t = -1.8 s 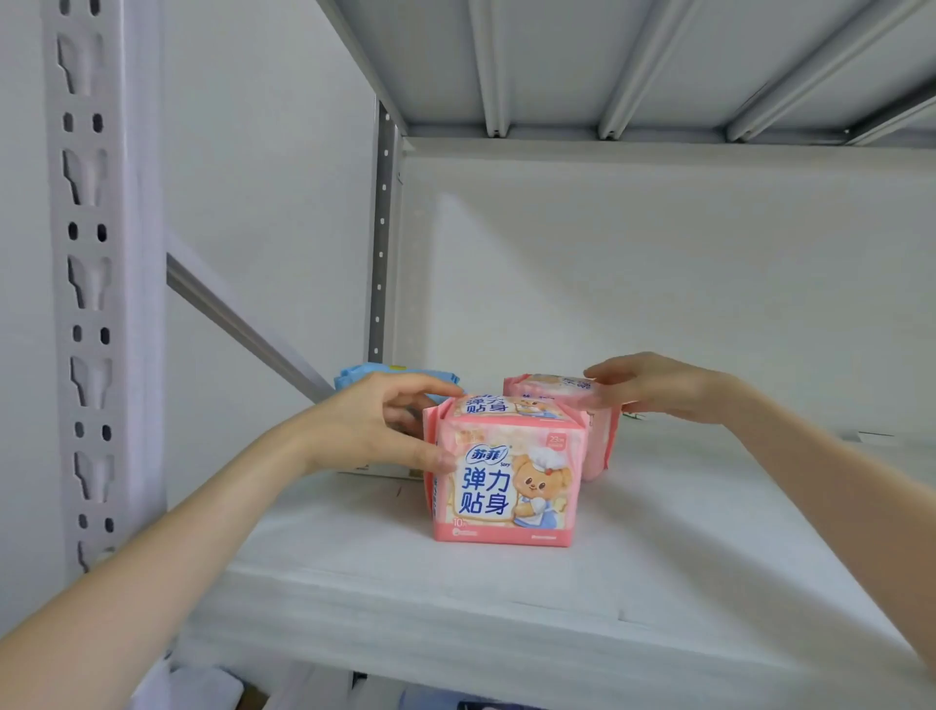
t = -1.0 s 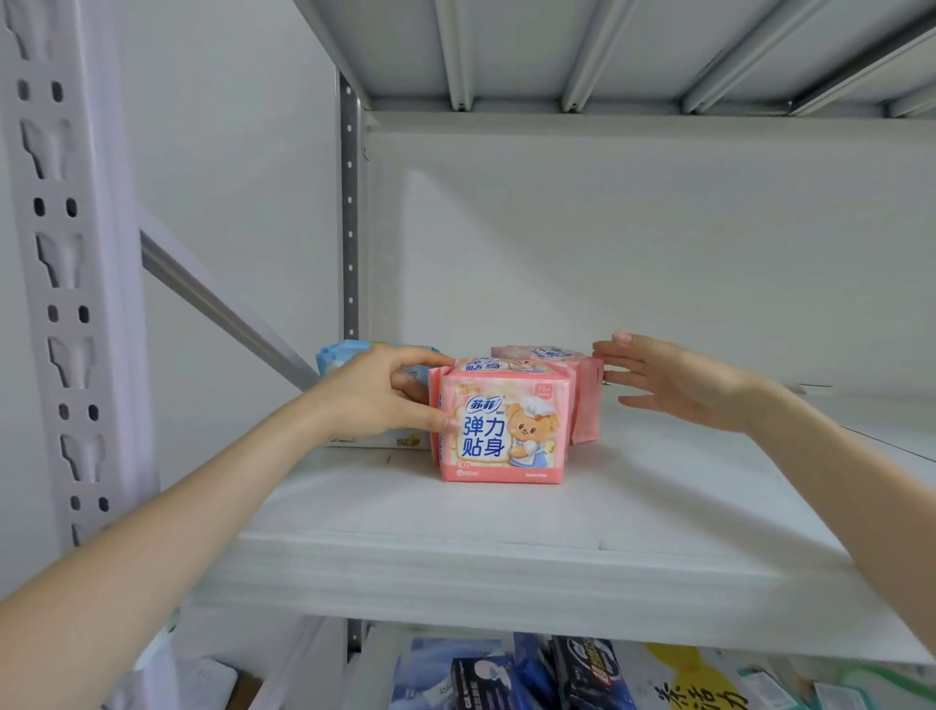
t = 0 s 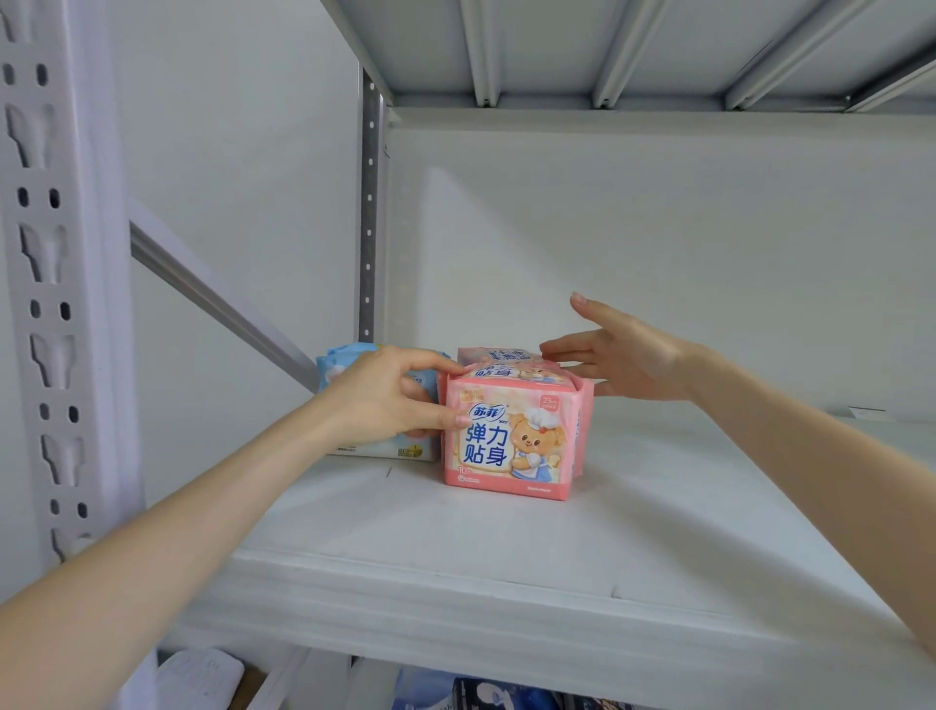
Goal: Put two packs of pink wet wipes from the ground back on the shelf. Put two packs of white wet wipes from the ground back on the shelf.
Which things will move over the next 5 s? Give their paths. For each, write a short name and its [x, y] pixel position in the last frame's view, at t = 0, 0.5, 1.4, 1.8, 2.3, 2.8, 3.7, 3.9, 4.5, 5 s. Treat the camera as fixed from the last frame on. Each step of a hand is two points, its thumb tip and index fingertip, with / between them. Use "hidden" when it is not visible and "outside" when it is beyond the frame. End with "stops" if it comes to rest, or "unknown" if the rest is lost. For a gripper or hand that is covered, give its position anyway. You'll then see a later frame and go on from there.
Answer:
left hand: [469, 420]/[470, 373] [462, 428]/[453, 383] [456, 430]/[448, 383] [465, 436]/[447, 386] [467, 432]/[449, 371] [420, 417]/[393, 344] unknown
right hand: [567, 301]/[541, 353] [509, 313]/[512, 346] [485, 367]/[471, 350] [482, 334]/[465, 353] [512, 309]/[496, 332] [605, 314]/[622, 271] unknown

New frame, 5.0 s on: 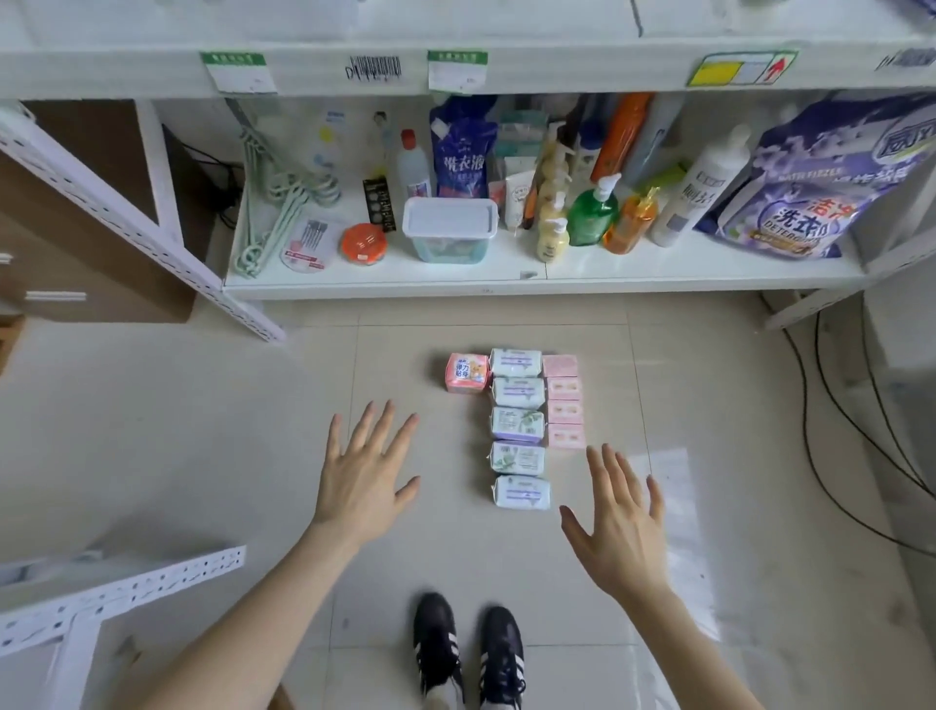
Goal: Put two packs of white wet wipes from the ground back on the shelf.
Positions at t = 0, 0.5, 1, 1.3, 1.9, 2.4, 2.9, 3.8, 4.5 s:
white and purple wipes pack: [522, 493] [522, 493] [522, 493] [522, 493] [521, 503] [530, 514] [552, 501] outside hidden
white and purple wipes pack: [518, 458] [518, 458] [518, 458] [518, 458] [519, 462] [510, 466] [512, 439] outside hidden
left hand: [414, 483]/[406, 420] [474, 465]/[470, 423] [491, 472]/[493, 439] [494, 472]/[498, 440] [500, 470]/[501, 444] [490, 469]/[491, 450] [485, 444]/[487, 420] outside unknown
right hand: [565, 506]/[595, 452] [543, 506]/[567, 465] [527, 522]/[545, 482] [529, 515]/[546, 479] [530, 523]/[539, 488] [542, 535]/[550, 508] [566, 525]/[575, 487] outside unknown

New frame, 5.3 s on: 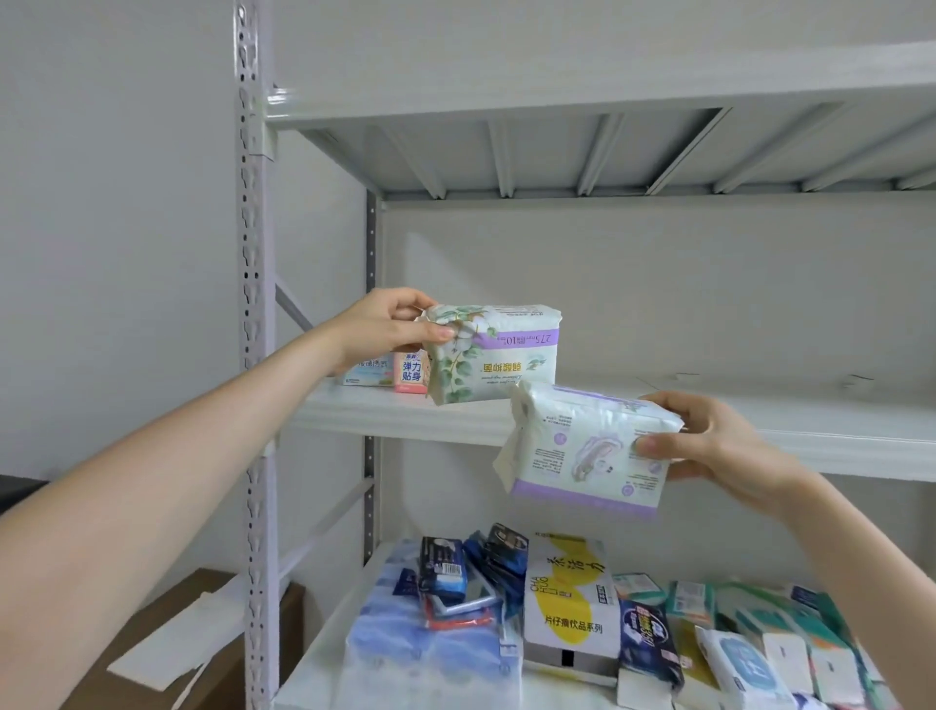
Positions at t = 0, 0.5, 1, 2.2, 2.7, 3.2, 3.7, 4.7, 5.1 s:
white and purple wipes pack: [589, 448] [557, 362] [543, 349] [520, 354] [525, 361] [516, 361] [497, 356] stops
white and purple wipes pack: [493, 351] [497, 312] [507, 313] [502, 330] [497, 353] [493, 352] [493, 336] stops
left hand: [452, 333]/[447, 318] [467, 300]/[464, 293] [485, 302]/[485, 298] [486, 325]/[485, 323] [480, 346]/[483, 342] [483, 341]/[490, 341] [474, 333]/[488, 342] [472, 345]/[480, 338] [485, 316]/[487, 296]
right hand: [637, 451]/[622, 414] [590, 360]/[582, 347] [567, 346]/[567, 340] [538, 355]/[538, 349] [545, 360]/[541, 354] [535, 360]/[534, 343] [513, 360]/[511, 341] [509, 353]/[523, 338] [508, 336]/[523, 304]

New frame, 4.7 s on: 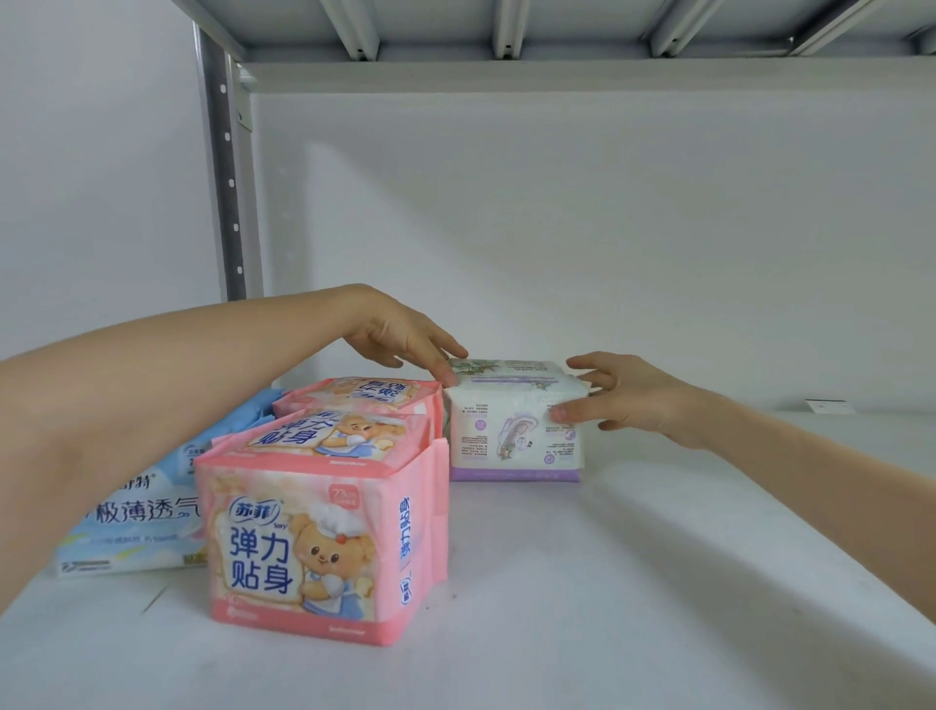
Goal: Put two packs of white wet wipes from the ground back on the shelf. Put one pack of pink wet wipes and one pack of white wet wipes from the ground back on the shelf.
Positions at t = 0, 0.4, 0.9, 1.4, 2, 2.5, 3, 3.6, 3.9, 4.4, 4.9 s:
white and purple wipes pack: [515, 430] [501, 417] stops
left hand: [453, 391]/[463, 363] [494, 333]/[486, 276] [558, 615]/[529, 337] unknown
right hand: [548, 415]/[560, 365] [561, 389]/[586, 296] [821, 663]/[869, 398] unknown

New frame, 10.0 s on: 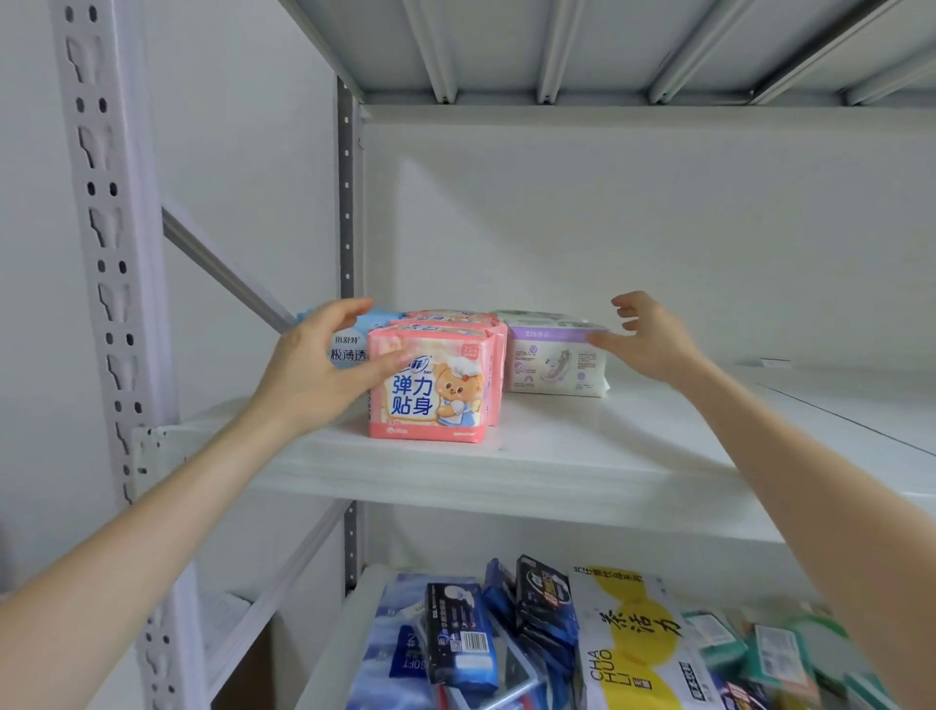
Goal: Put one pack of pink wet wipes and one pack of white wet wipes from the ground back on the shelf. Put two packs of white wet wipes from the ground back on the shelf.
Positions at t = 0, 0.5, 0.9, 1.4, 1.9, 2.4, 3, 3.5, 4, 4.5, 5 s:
left hand: [409, 355]/[374, 305] [449, 498]/[418, 405] outside/[537, 662] outside unknown
right hand: [587, 334]/[613, 304] [683, 455]/[714, 384] outside/[920, 659] outside unknown

